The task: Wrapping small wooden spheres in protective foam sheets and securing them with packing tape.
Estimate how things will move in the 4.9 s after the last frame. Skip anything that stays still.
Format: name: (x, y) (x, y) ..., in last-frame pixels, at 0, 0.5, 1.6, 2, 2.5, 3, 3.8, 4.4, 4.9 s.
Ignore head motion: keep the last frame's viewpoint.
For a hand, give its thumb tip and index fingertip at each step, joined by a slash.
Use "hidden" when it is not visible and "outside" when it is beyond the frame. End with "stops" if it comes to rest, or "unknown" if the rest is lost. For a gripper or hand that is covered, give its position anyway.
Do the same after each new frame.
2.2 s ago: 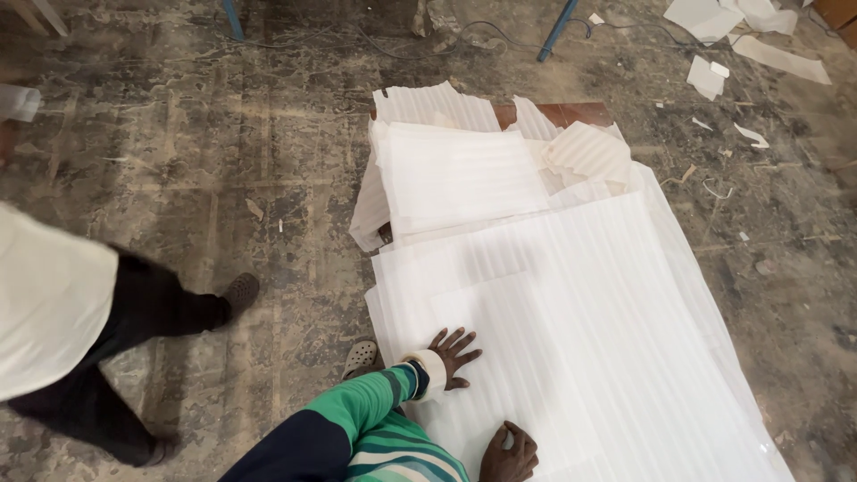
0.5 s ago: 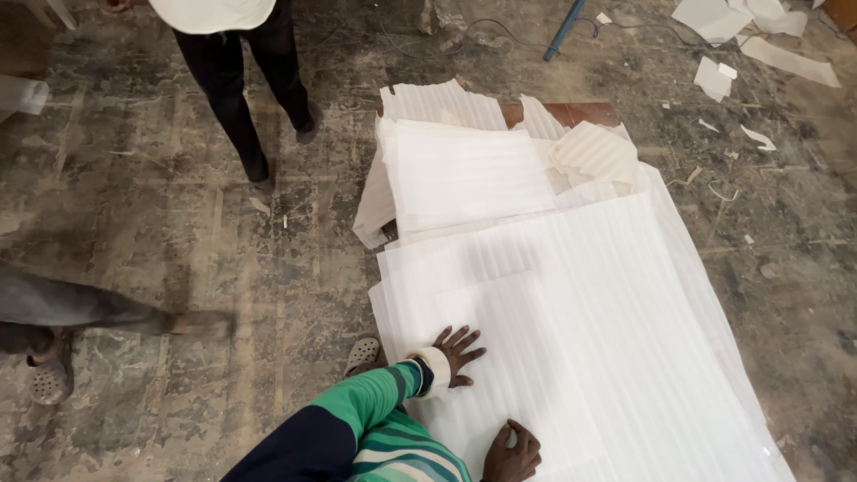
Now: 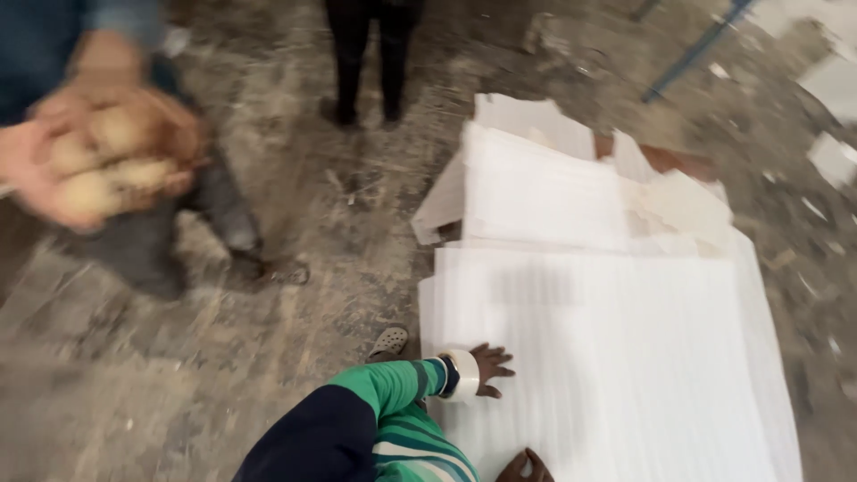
roll of clear packing tape: (462, 375) (437, 383) (430, 377) (400, 374) (386, 366) (397, 361) (405, 359) (408, 368) (414, 359)
left hand: (500, 397)/(514, 370) (487, 396)/(494, 379) (486, 391)/(492, 378) (461, 378)/(463, 363) (443, 361)/(443, 352) (453, 368)/(453, 359) (456, 371)/(454, 361) (462, 380)/(463, 369) (475, 366)/(477, 355)

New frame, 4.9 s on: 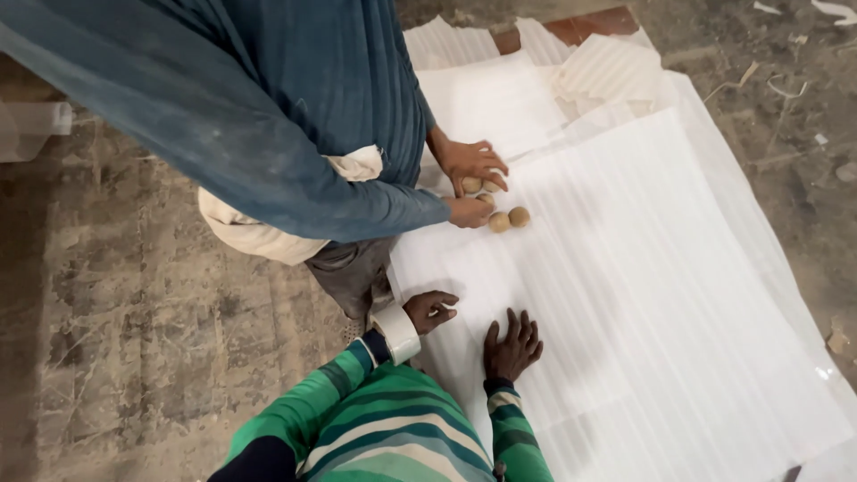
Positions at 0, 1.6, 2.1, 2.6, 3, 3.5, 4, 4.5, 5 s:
small white foam sheet: (533, 328) (533, 328) (533, 328) (533, 328) (533, 328) (533, 328) (533, 328) (533, 328) (622, 374)
pair of wooden spheres: (509, 220) (509, 220) (509, 220) (509, 220) (509, 220) (551, 228) (593, 305) (618, 313) (616, 318)
roll of clear packing tape: (396, 333) (390, 369) (398, 367) (420, 353) (431, 353) (428, 359) (451, 340) (462, 340) (476, 347)
left hand: (455, 314)/(456, 302) (483, 351)/(497, 333) (484, 345)/(496, 335) (501, 343)/(512, 334) (484, 357)/(489, 341) (481, 353)/(484, 332) (503, 336)/(498, 311) (516, 336)/(515, 321) (526, 353)/(549, 337)

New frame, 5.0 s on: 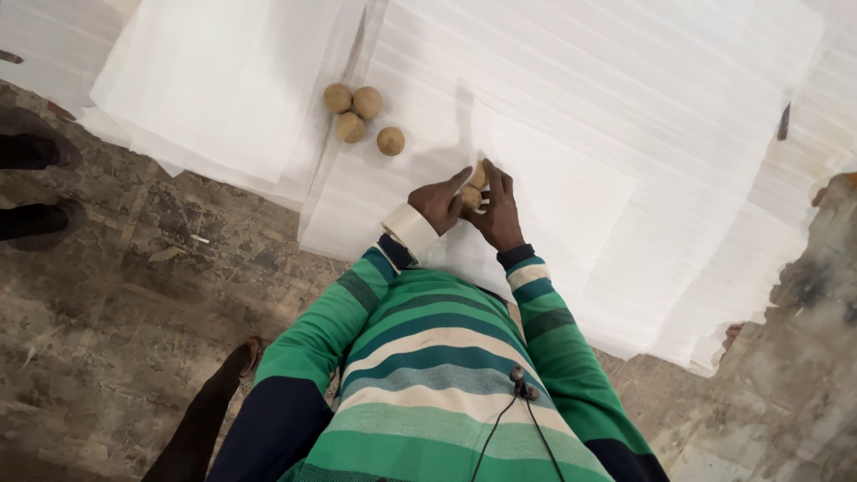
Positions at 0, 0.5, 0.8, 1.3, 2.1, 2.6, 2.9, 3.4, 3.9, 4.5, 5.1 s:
small white foam sheet: (536, 201) (533, 208) (536, 206) (539, 211) (518, 209) (518, 209) (518, 209) (518, 209) (518, 209) (518, 209) (524, 201)
pair of wooden spheres: (379, 122) (379, 122) (379, 122) (379, 122) (390, 143) (453, 127) (518, 195) (490, 196) (485, 193) stops
roll of clear packing tape: (411, 232) (440, 230) (443, 228) (439, 215) (440, 244) (433, 221) (417, 221) (419, 216) (421, 215) stops
left hand: (458, 197)/(466, 164) (487, 206)/(494, 175) (487, 202)/(496, 176) (486, 209)/(500, 180) (487, 201)/(497, 166) (481, 212)/(489, 177) (475, 215)/(488, 181) (475, 218)/(493, 176) (482, 208)/(500, 178) (488, 202)/(499, 171) (491, 202)/(502, 171)
right hand: (459, 211)/(486, 159) (493, 203)/(502, 169) (501, 182)/(499, 188) (503, 185)/(505, 188) (376, 161)/(361, 110) (428, 138)/(439, 94) (501, 189)/(523, 158) (477, 219)/(507, 169) (472, 219)/(505, 166) (475, 214)/(511, 167) (562, 208)/(561, 211)

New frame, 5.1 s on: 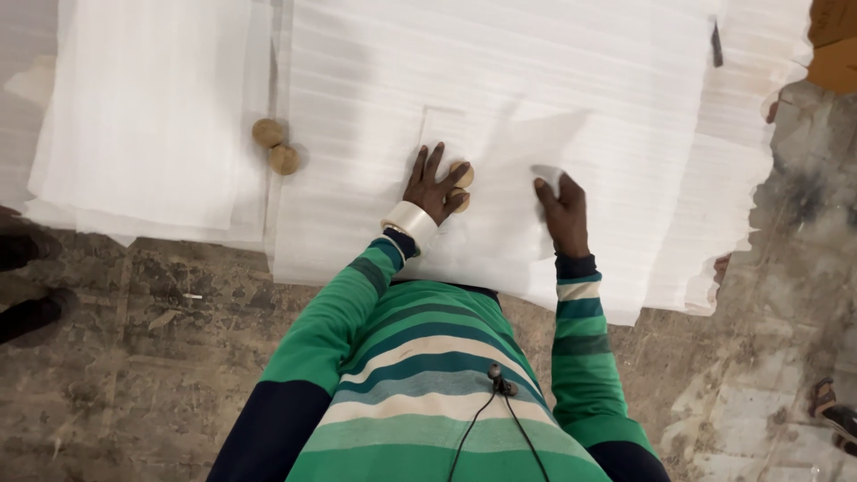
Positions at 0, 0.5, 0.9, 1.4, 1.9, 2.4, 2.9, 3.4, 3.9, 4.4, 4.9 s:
small white foam sheet: (493, 187) (436, 186) (435, 186) (422, 188) (419, 189) (429, 187) (506, 185) (444, 188) (435, 185) stops
roll of clear packing tape: (411, 226) (410, 227) (390, 237) (377, 254) (388, 238) (402, 242) (455, 235) (416, 244) (392, 244) (396, 230) (448, 207)
left hand: (467, 198)/(468, 166) (445, 201)/(445, 187) (419, 191)/(421, 177) (427, 196)/(424, 179) (433, 187)/(418, 190) (428, 184)/(407, 171) (504, 193)/(486, 164) (447, 199)/(419, 179) (412, 184)/(393, 169) (423, 171)/(429, 158) (414, 198)/(398, 174)
right hand: (532, 184)/(533, 186) (415, 191)/(413, 175) (410, 189)/(410, 172) (398, 204)/(399, 183) (430, 223)/(422, 211) (445, 177)/(458, 161) (520, 187)/(535, 167) (454, 190)/(467, 169) (467, 191)/(485, 171) (413, 260)/(420, 206) (441, 225)/(457, 190)

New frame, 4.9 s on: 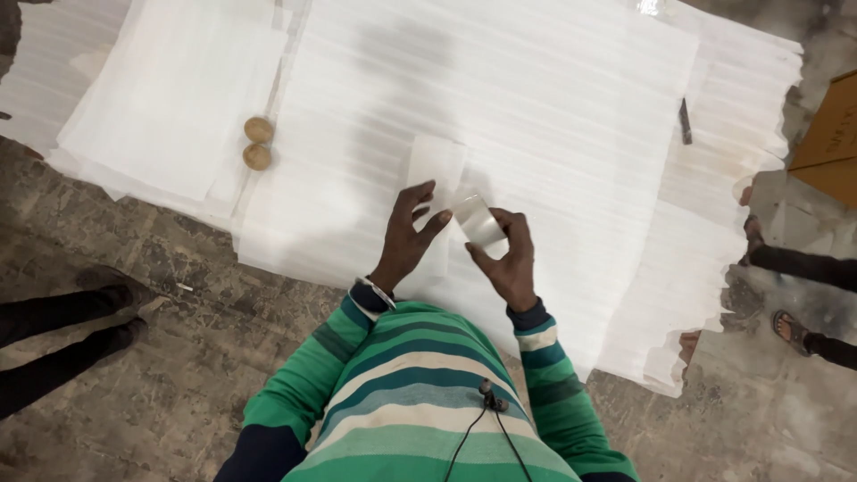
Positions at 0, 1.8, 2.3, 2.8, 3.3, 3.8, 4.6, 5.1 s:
small white foam sheet: (433, 205) (433, 205) (433, 205) (468, 235) (461, 230) (462, 239) (464, 260) (463, 256)
roll of clear packing tape: (479, 226) hidden outside outside outside outside outside outside
left hand: (449, 213)/(437, 188) (496, 257)/(499, 239) (479, 240)/(476, 218) (469, 217)/(445, 196) (465, 210)/(451, 190) (464, 213)/(463, 205) (454, 217)/(452, 190) (460, 251)/(466, 223)

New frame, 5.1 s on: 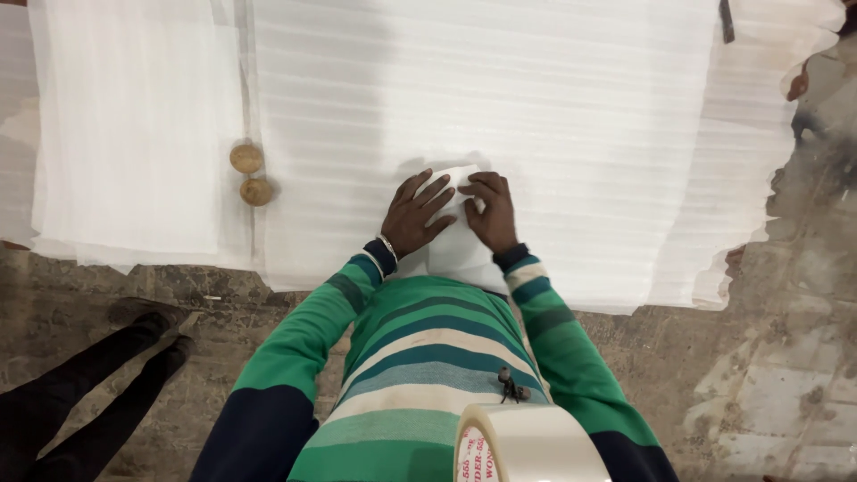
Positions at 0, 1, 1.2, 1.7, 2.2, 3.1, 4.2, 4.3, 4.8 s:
small white foam sheet: (455, 221) (460, 221) (459, 217) (455, 212) (452, 213) (456, 216) (462, 206) (463, 205) (456, 204)
roll of clear packing tape: (528, 450) (522, 280) (520, 232) (491, 222) (491, 221) (485, 211) (472, 181) (472, 179) (475, 173)
left hand: (452, 218)/(452, 189) (456, 208)/(455, 185) (463, 211)/(463, 186) (460, 216)/(463, 190) (456, 219)/(456, 187) (466, 217)/(480, 162) (461, 175)/(457, 145) (461, 173)/(456, 143) (460, 166)/(452, 139)

